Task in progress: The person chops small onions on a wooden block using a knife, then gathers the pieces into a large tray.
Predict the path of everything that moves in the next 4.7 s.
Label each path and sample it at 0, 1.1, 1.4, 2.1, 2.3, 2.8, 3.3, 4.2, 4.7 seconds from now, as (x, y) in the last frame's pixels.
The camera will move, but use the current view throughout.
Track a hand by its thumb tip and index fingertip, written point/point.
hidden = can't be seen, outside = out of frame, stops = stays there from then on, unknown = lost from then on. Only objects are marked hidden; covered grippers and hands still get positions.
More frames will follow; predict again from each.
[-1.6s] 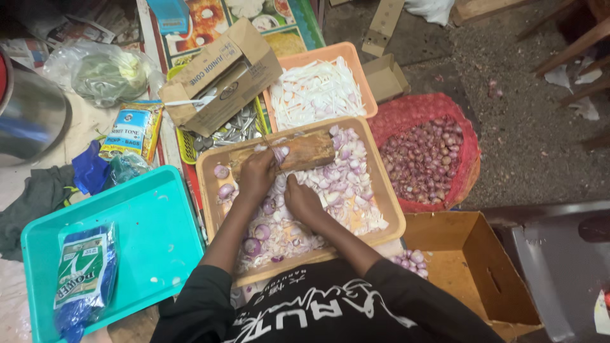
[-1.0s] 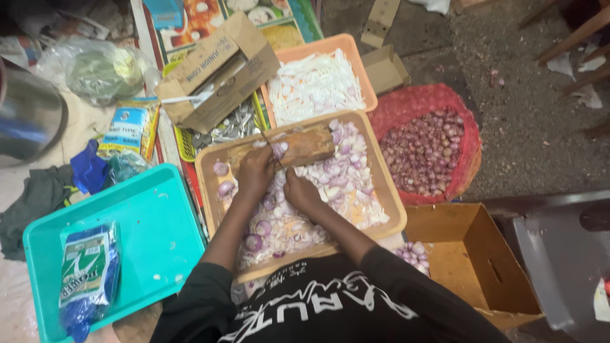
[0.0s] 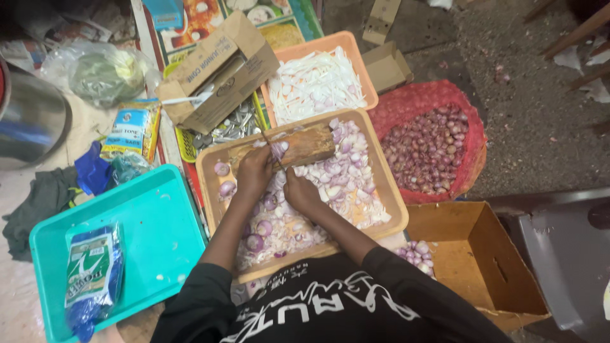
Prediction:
left hand: (269, 161)/(270, 154) (269, 162)/(268, 159) (269, 164)/(269, 159) (268, 163)/(267, 161) (268, 162)/(265, 162) stops

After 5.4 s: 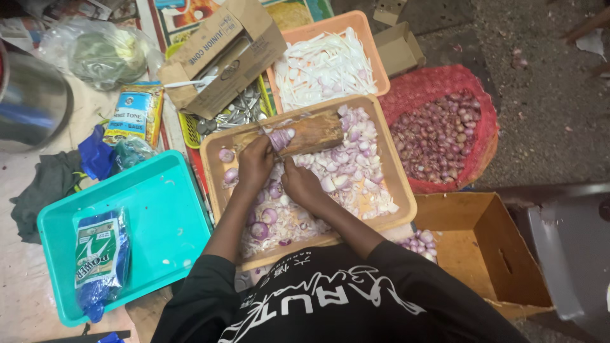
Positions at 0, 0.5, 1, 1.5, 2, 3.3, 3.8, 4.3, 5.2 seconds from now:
long kitchen knife: (278, 154) (278, 150) (281, 153) (279, 152) (277, 151) (279, 151) (282, 154) (284, 156) (300, 174)
right hand: (286, 175)/(289, 164) (285, 168)/(289, 158) (289, 172)/(291, 165) (288, 173)/(292, 169) (284, 168)/(288, 160) (287, 168)/(290, 161) (292, 172)/(295, 168) (292, 174)/(296, 169) (324, 207)/(326, 198)

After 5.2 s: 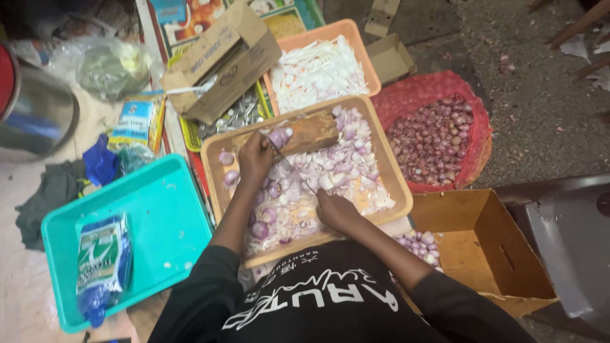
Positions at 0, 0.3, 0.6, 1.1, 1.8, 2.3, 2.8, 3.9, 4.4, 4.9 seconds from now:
long kitchen knife: (297, 173) (319, 185) (295, 167) (285, 162) (290, 159) (287, 152) (287, 157) (285, 158) (282, 155) (280, 155)
left hand: (267, 145)/(263, 144) (268, 145)/(263, 145) (269, 144)/(263, 144) (269, 143)/(262, 144) (275, 146)/(270, 138) (275, 145)/(268, 133) (270, 141)/(265, 130) (269, 141)/(259, 128) (268, 140)/(258, 132) (268, 140)/(256, 133)
right hand: (321, 205)/(322, 196) (341, 220)/(343, 213) (310, 193)/(313, 188) (298, 185)/(301, 177) (299, 185)/(300, 185) (288, 172)/(290, 168) (292, 179)/(295, 175) (289, 175)/(293, 171) (289, 175)/(291, 171) (283, 171)/(285, 165)

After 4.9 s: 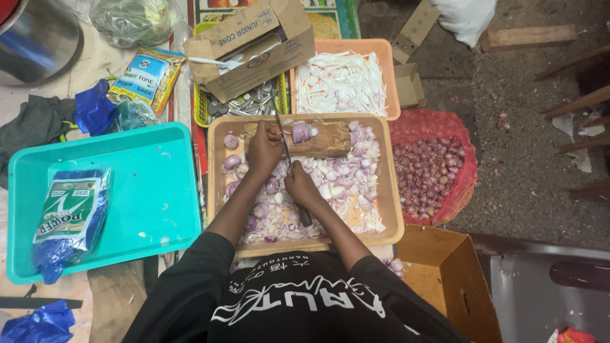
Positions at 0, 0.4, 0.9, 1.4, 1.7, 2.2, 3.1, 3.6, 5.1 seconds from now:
long kitchen knife: (289, 158) (294, 156) (303, 161) (338, 174) (322, 176) (319, 173) (330, 167) (311, 171) (312, 165)
left hand: (282, 141)/(272, 131) (281, 142)/(271, 130) (277, 138)/(279, 116) (301, 148)/(310, 116) (305, 150)/(308, 122) (304, 147)/(302, 121) (304, 152)/(304, 128) (302, 146)/(300, 124) (293, 148)/(295, 130)
right hand: (288, 174)/(291, 169) (291, 177)/(296, 170) (303, 185)/(302, 180) (332, 194)/(334, 193) (324, 199)/(325, 194) (321, 198)/(323, 196) (324, 189)/(323, 190) (309, 191)/(314, 191) (311, 183)/(313, 181)

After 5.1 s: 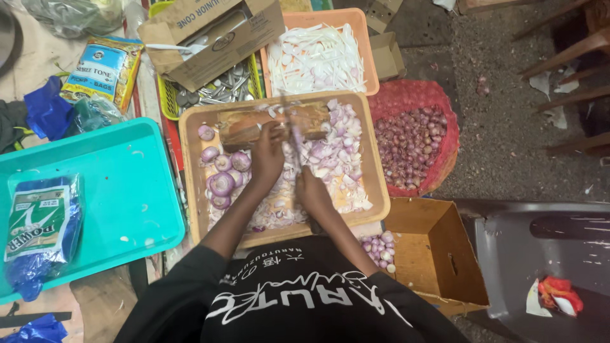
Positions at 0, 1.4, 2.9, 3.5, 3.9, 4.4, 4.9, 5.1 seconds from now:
long kitchen knife: (298, 157) (304, 154) (287, 156) (278, 151) (275, 141) (285, 157) (288, 154) (283, 156)
round peeled purple onion: hidden hidden (265, 123) (266, 126) (265, 121) (270, 125) (270, 130) (275, 134)
left hand: (276, 142)/(277, 123) (230, 186)/(224, 170) (266, 129)/(261, 110) (266, 133)/(259, 111) (265, 132)/(258, 109) (272, 134)/(267, 113) (265, 129)/(253, 107) (268, 137)/(272, 126)
right hand: (299, 176)/(301, 174) (300, 173)/(304, 171) (289, 182)/(295, 178) (278, 171)/(285, 171) (273, 163)/(277, 163) (282, 181)/(292, 166) (288, 178)/(295, 161) (283, 178)/(290, 156)

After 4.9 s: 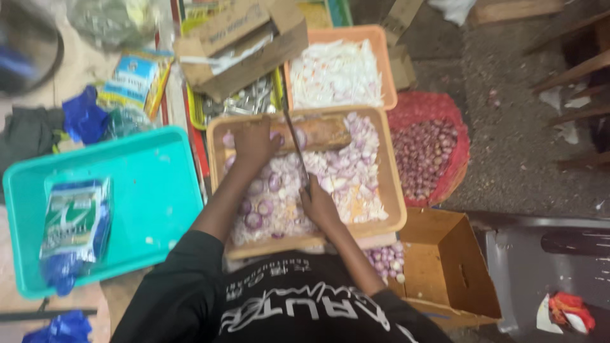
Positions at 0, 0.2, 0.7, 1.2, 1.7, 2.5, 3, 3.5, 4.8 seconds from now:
long kitchen knife: (301, 164) (297, 167) (292, 157) (290, 159) (289, 159) (286, 161) stops
round peeled purple onion: (284, 140) (289, 145) (293, 142) stops
left hand: (279, 139)/(267, 117) (282, 148)/(287, 136) (281, 147)/(282, 146) (279, 147)/(282, 145) (281, 151)/(282, 148) (282, 151)/(282, 150) (280, 152)/(281, 149) stops
right hand: (301, 189)/(308, 172) (297, 189)/(304, 166) (293, 189)/(300, 166) (289, 186)/(295, 164) (289, 186)/(296, 164) (286, 187)/(293, 167) (287, 185)/(293, 166) (286, 186)/(292, 166) (287, 180)/(291, 163)

